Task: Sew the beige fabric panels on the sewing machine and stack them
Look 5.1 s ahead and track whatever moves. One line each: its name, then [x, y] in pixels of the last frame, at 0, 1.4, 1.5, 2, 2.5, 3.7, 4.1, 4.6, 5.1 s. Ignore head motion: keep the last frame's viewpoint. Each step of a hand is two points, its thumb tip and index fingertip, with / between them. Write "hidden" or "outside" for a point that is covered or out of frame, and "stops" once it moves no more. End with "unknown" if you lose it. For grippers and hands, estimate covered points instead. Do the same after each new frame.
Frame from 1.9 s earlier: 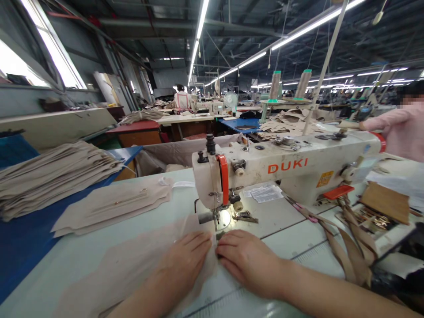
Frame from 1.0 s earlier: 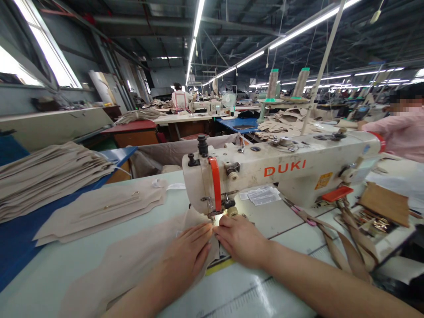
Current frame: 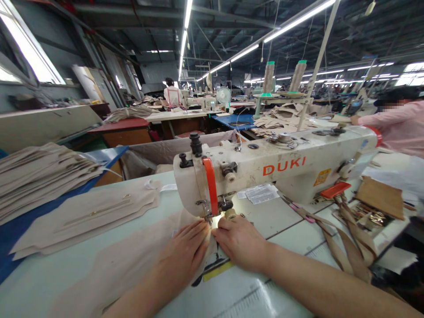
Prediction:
beige fabric panel with zipper: [129, 267] outside [30, 186] [87, 218] stops
white satin label: hidden hidden hidden hidden hidden hidden [259, 199] [258, 204] [188, 280]
left hand: [206, 242]/[213, 229] outside [39, 214]/[71, 198] outside unknown
right hand: [218, 240]/[218, 242] [217, 258]/[211, 260] [217, 258]/[211, 260] [217, 266]/[211, 263] [216, 266]/[212, 260] [230, 233]/[232, 239] [270, 201]/[270, 203] [266, 208]/[266, 214] [206, 277]/[202, 272]

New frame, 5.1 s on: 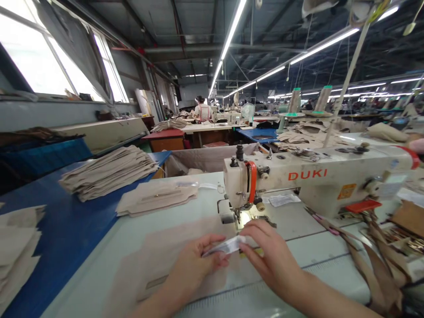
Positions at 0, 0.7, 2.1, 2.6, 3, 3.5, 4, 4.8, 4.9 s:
beige fabric panel with zipper: [162, 263] [162, 263] [162, 263] [162, 263] [173, 253] [172, 253] [179, 245] [184, 244] [184, 245]
white satin label: [227, 246] [225, 245] [221, 235] [222, 236] [215, 228] [214, 235] [217, 234] stops
left hand: [231, 252]/[228, 242] [230, 250]/[228, 243] [228, 233]/[221, 240] [222, 246]/[230, 236] [226, 241]/[234, 243] [226, 240]/[232, 243] [231, 242]/[233, 241] stops
right hand: [241, 244]/[237, 241] [238, 238]/[241, 258] [268, 223]/[262, 221] [228, 235]/[235, 240] [236, 229]/[238, 240] [239, 317]/[231, 265] [244, 282]/[236, 264] [310, 231]/[276, 223] [310, 231]/[277, 224]

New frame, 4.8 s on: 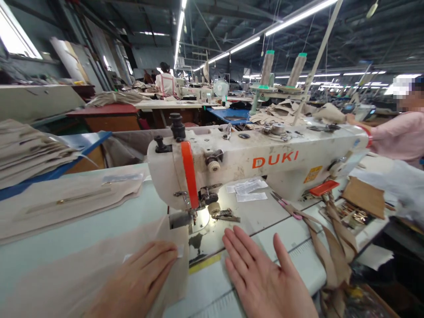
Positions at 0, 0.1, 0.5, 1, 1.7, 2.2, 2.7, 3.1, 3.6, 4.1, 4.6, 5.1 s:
beige fabric panel with zipper: [99, 278] [100, 280] [84, 294] outside outside outside [71, 310] [76, 305] [70, 310] [81, 298] [97, 276] [105, 266]
white satin label: [154, 254] [155, 254] [152, 255] [152, 258] [151, 260] [157, 256] [158, 260] [158, 259] [160, 257] [162, 247] [171, 231] [173, 229]
left hand: [171, 263]/[181, 255] [170, 264]/[180, 257] [169, 264]/[179, 258] [169, 261]/[181, 258] [171, 260]/[181, 262] [171, 263]/[185, 259] [169, 265]/[188, 257] [167, 266]/[187, 256] [168, 269]/[188, 257] [176, 263]/[189, 244] [185, 241]/[197, 227] [188, 240]/[197, 227]
right hand: [276, 233]/[236, 229] [277, 234]/[238, 229] [273, 239]/[240, 231] [279, 240]/[240, 240] [222, 289]/[195, 281] outside/[174, 307] outside/[174, 303] outside/[176, 302] [193, 274]/[188, 268] [194, 253]/[194, 252] [198, 236]/[199, 238] [200, 233]/[200, 235]

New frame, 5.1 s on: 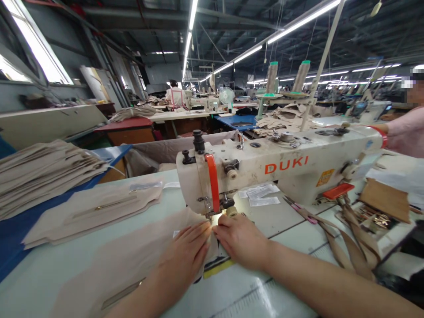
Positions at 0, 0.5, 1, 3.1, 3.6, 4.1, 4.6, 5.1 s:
beige fabric panel with zipper: [136, 265] [136, 262] [136, 259] [83, 213] stops
left hand: [206, 243]/[213, 230] [207, 243]/[213, 230] [205, 235]/[210, 225] outside unknown

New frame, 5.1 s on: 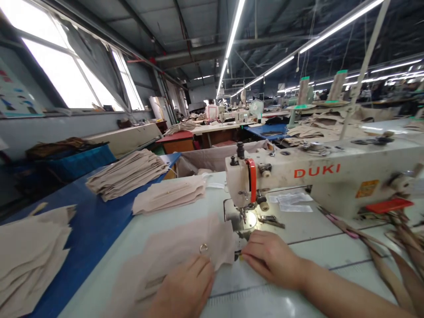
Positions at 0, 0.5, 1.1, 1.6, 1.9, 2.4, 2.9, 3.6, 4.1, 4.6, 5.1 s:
beige fabric panel with zipper: [169, 263] [184, 243] [182, 240] [182, 240] [182, 240] [182, 240] [182, 240] [191, 239] [195, 232] stops
white satin label: hidden hidden [291, 205] [276, 223] [221, 247] [225, 236] [224, 234] [224, 231] stops
left hand: [212, 278]/[219, 277] [231, 253]/[233, 227] [232, 254]/[233, 226] [228, 248]/[231, 227] [231, 246]/[233, 231] [221, 234]/[223, 226] [227, 241]/[236, 240] [230, 235]/[240, 240] [231, 232]/[241, 238] [233, 233]/[240, 237] [231, 237]/[240, 237]
right hand: [245, 255]/[247, 264] [243, 261]/[247, 262] [309, 208]/[309, 213] [287, 228]/[287, 234] [234, 252]/[235, 255] [232, 235]/[240, 239] [233, 227]/[238, 236] [244, 268]/[238, 264] [244, 268]/[238, 264] [245, 265]/[238, 265] [247, 258]/[241, 257]

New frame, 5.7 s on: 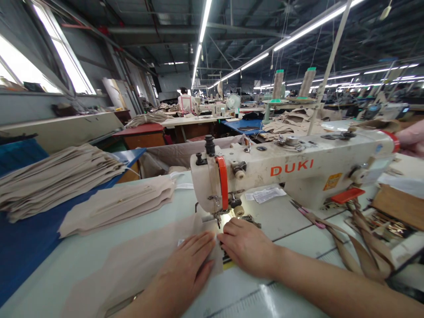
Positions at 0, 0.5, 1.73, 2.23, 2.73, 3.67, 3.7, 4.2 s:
beige fabric panel with zipper: [142, 272] [149, 261] [148, 253] [120, 313] [30, 282] [108, 209] stops
white satin label: [197, 240] [200, 235] [201, 225] [181, 270] hidden hidden hidden hidden
left hand: [209, 262]/[217, 242] [215, 253]/[221, 234] [214, 237]/[219, 223] [171, 295]/[173, 249] outside/[15, 264] outside outside unknown
right hand: [223, 246]/[224, 248] [225, 239]/[226, 242] [226, 238]/[226, 239] [223, 253]/[226, 259] [221, 257]/[223, 269] [220, 266]/[218, 267] [220, 267]/[217, 267] [222, 262]/[220, 265]

